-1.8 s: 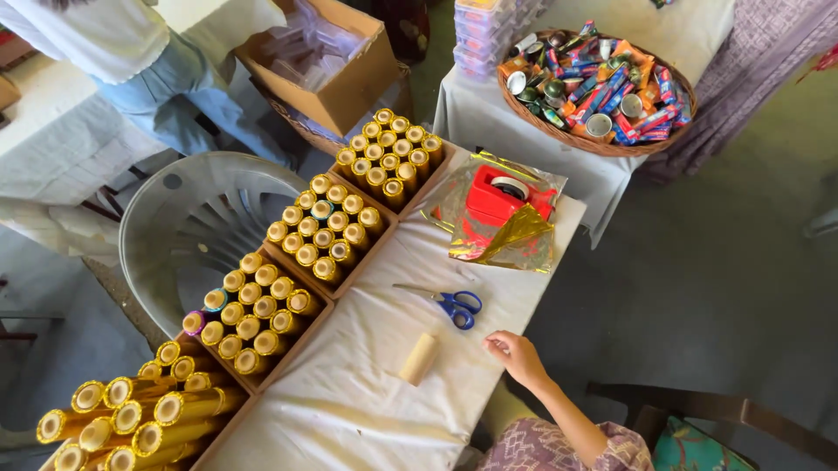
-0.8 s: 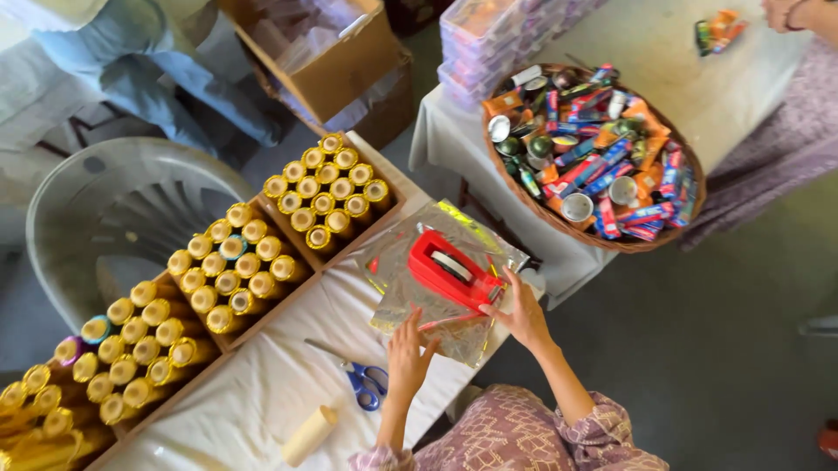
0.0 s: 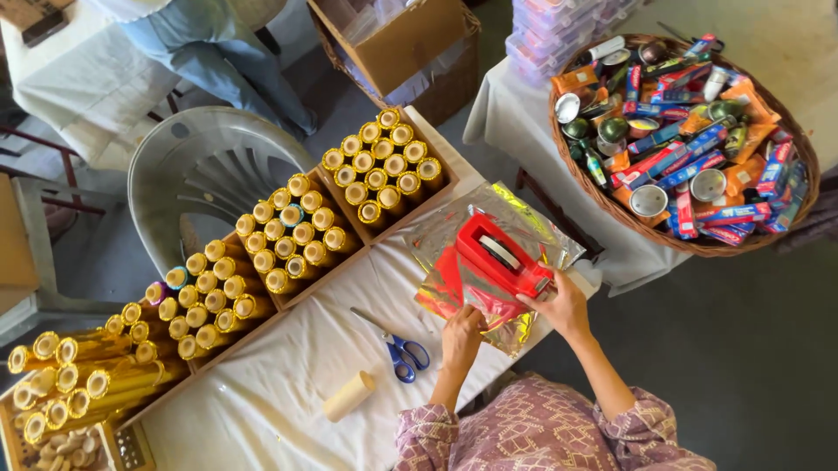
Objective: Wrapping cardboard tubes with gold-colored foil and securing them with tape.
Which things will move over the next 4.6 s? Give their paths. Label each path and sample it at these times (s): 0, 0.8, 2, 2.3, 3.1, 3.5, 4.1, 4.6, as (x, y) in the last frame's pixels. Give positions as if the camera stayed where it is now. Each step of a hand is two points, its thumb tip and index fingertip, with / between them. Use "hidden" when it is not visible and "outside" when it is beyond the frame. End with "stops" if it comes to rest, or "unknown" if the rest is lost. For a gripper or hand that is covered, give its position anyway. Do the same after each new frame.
gold and silver foil sheet: (487, 294) (481, 299) (479, 291) (479, 281) (491, 297) (493, 292) (444, 294) (339, 381)
red tape dispenser: (503, 259) (504, 262) (513, 255) (516, 251) (511, 250) (520, 248) (523, 246) (511, 261)
left hand: (482, 327)/(481, 324) (485, 330)/(483, 309) (510, 315)/(477, 305) (519, 299)/(492, 290) (481, 278)/(459, 277) (477, 292)/(472, 290) (391, 338)/(387, 331) (328, 429)/(326, 426)
right hand: (521, 297)/(542, 265) (516, 339)/(514, 329) (532, 307)/(574, 268) (526, 295)/(554, 258) (545, 284)/(554, 253) (537, 285)/(558, 253) (543, 279)/(562, 252) (529, 291)/(550, 263)

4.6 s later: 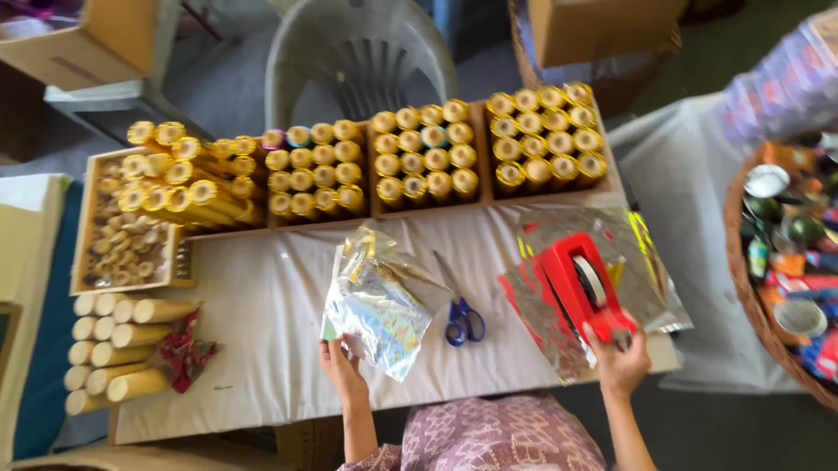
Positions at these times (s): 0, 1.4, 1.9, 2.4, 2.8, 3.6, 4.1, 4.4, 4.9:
cardboard tube: hidden (361, 339) (408, 318) (409, 316) (393, 316) (348, 343) (359, 344) (362, 344) (372, 344)
gold and silver foil sheet: (377, 304) (304, 311) (358, 336) (355, 301) (361, 312) (377, 306) stops
red tape dispenser: (585, 289) (562, 304) stops
left hand: (338, 337)/(337, 333) (283, 346)/(277, 344) (328, 336)/(315, 330) (335, 338)/(303, 332) (360, 348)/(335, 338) (371, 354)/(360, 345) (368, 356)/(346, 353) (331, 340)/(298, 340) (392, 378)/(391, 331)
right hand: (588, 325)/(622, 312) (398, 345)/(397, 307) (438, 319)/(441, 319) (467, 315)/(438, 311) (429, 327)/(430, 319) (380, 366)/(392, 335) (399, 364)/(395, 329) (404, 365)/(399, 332) (412, 368)/(399, 331)

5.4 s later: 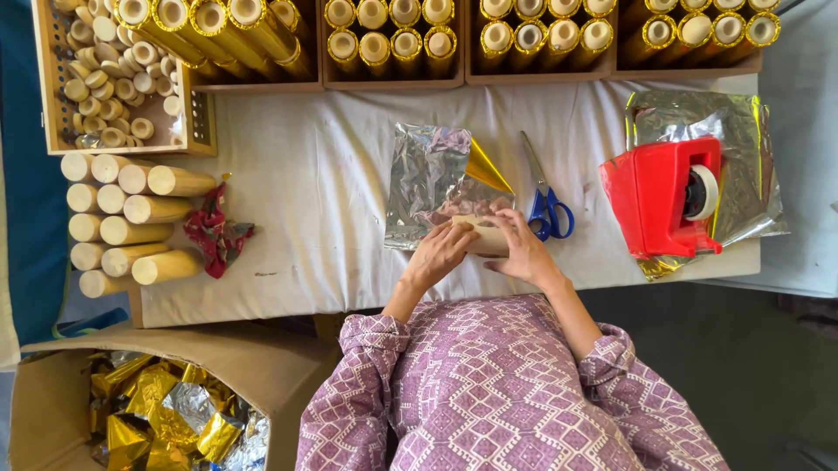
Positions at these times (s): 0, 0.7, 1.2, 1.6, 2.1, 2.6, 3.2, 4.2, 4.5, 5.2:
cardboard tube: (482, 238) (482, 236) (481, 237) (484, 237) (484, 234) (482, 235) (482, 228) (485, 218) hidden hidden
left hand: (462, 248)/(476, 232) (463, 251)/(471, 226) (462, 252)/(469, 226) (461, 253)/(465, 226) (461, 252)/(466, 226) (461, 248)/(464, 223) (475, 244)/(478, 234) (469, 244)/(476, 216) (471, 238)/(478, 206) (464, 222)/(477, 202)
right hand: (486, 266)/(483, 221) (493, 258)/(496, 220) (497, 243)/(495, 224) (497, 245)/(493, 222) (497, 244)/(492, 226) (489, 258)/(495, 219) (491, 242)/(490, 214) (494, 226)/(491, 211) (496, 217)/(501, 209) (487, 238)/(492, 206)

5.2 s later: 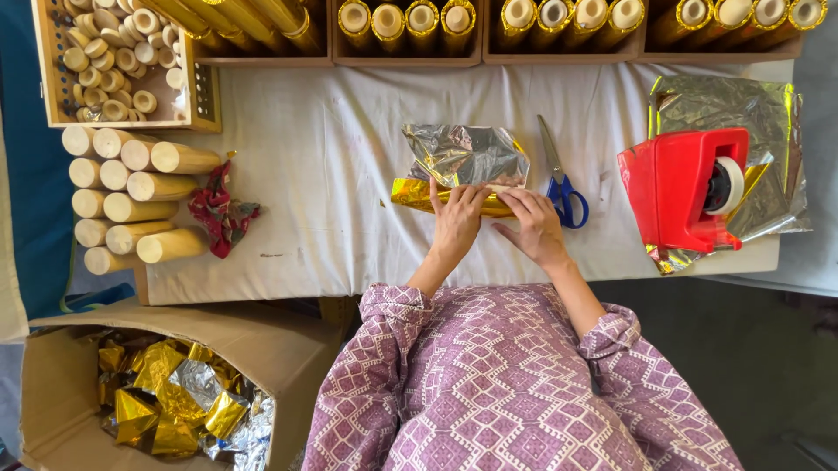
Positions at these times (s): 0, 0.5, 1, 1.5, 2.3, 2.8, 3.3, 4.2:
gold and silver foil sheet: (460, 177) (459, 181) (456, 184) (456, 200) (457, 197) (464, 195) (460, 190) (464, 188)
left hand: (473, 208)/(487, 188) (453, 213)/(417, 178) (401, 209)/(383, 193) (402, 190)/(389, 180) (383, 200)/(380, 194) (417, 226)/(405, 215) (388, 221)/(386, 215) (485, 220)/(489, 195)

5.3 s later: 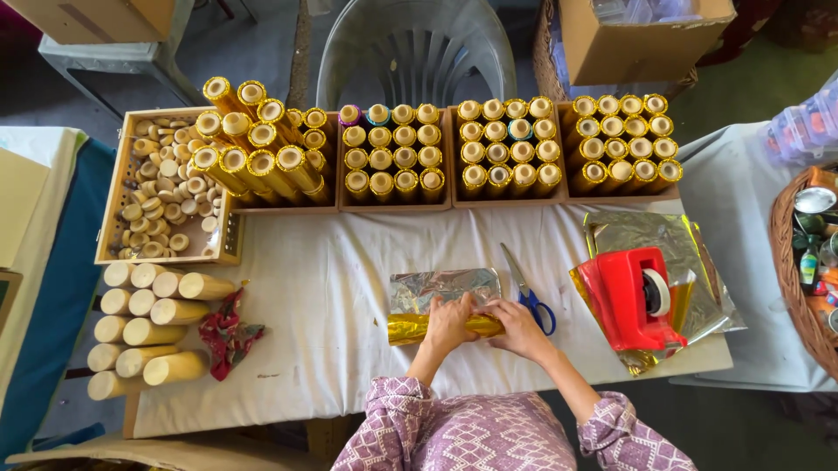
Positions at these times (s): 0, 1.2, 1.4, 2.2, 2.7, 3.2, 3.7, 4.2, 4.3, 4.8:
left hand: (478, 337)/(472, 304) (473, 333)/(470, 307) (471, 329)/(469, 305) (465, 324)/(476, 292) (470, 326)/(472, 301) (462, 287)/(472, 266) (474, 284)/(473, 283) (481, 315)/(481, 291) (476, 315)/(482, 291) (473, 311)/(480, 300)
right hand: (491, 342)/(479, 311) (493, 334)/(488, 306) (492, 334)/(487, 305) (493, 329)/(489, 300) (497, 329)/(493, 299) (497, 329)/(495, 299) (497, 331)/(496, 301) (493, 328)/(497, 286) (494, 327)/(499, 284) (493, 327)/(496, 272)

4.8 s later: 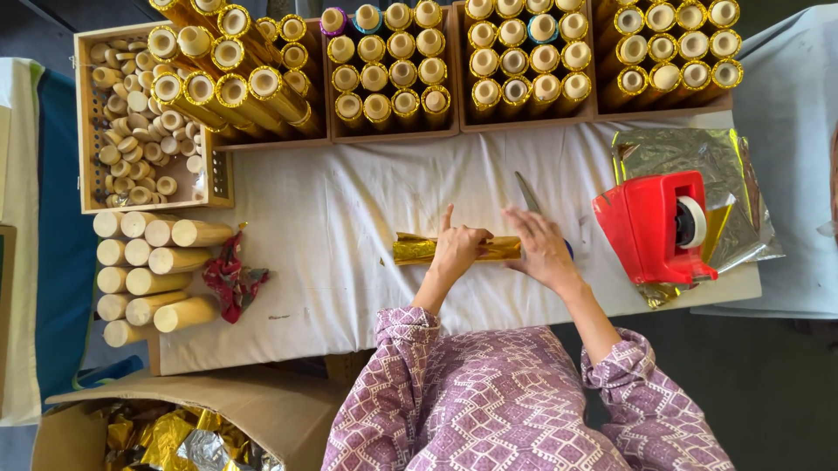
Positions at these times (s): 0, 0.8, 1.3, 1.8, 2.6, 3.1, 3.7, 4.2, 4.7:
left hand: (484, 246)/(491, 235) (481, 256)/(484, 232) (481, 249)/(483, 225) (431, 246)/(434, 238) (399, 253)/(385, 246) (429, 257)/(419, 231) (479, 257)/(480, 233) (477, 238)/(474, 215) (473, 234)/(474, 213)
right hand: (505, 264)/(508, 206) (506, 252)/(502, 237) (493, 261)/(489, 231) (500, 253)/(497, 232) (490, 259)/(486, 238) (495, 257)/(490, 236) (511, 258)/(517, 236) (699, 264)/(708, 257) (692, 268)/(702, 269)

